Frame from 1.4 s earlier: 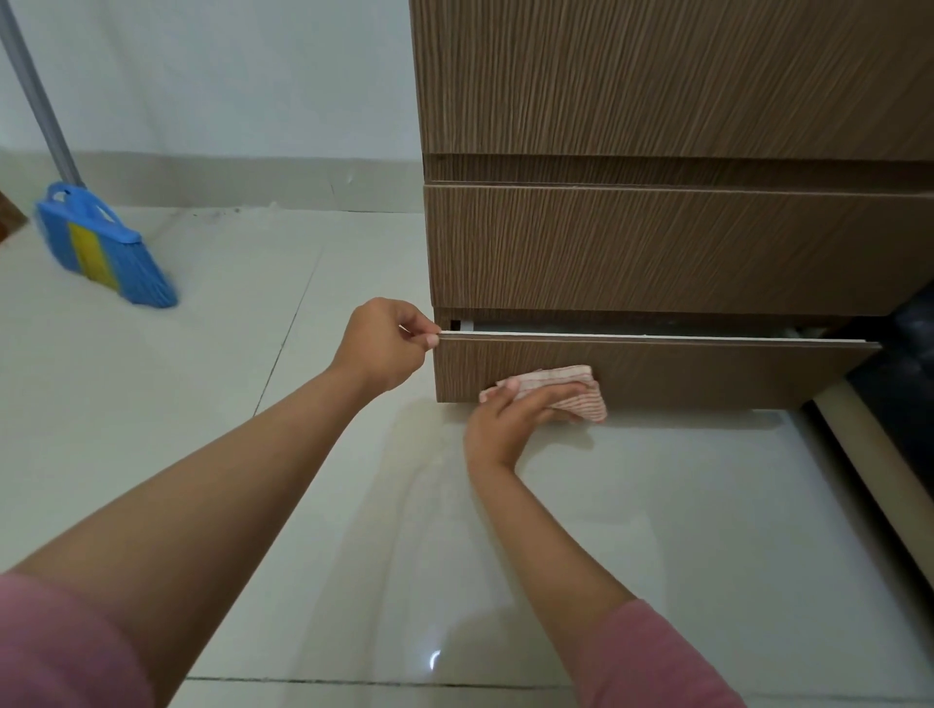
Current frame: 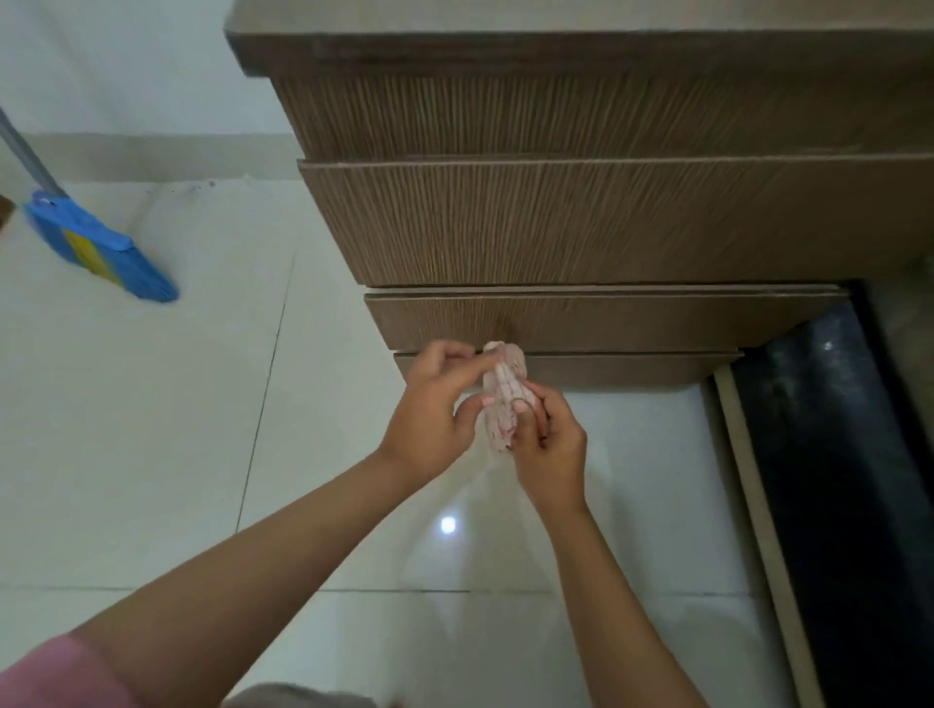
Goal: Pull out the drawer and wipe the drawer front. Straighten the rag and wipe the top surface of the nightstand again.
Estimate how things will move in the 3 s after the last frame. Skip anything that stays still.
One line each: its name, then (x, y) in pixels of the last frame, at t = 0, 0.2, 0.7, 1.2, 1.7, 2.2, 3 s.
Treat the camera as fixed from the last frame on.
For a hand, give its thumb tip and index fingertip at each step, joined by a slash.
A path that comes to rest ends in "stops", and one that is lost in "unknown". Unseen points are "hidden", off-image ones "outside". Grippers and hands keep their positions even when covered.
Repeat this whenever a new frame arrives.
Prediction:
pink-and-white striped rag: (505, 391) (536, 371) hidden hidden hidden hidden outside
left hand: (484, 393)/(497, 353) (501, 351)/(527, 331) unknown
right hand: (522, 404)/(515, 383) (562, 383)/(548, 353) unknown

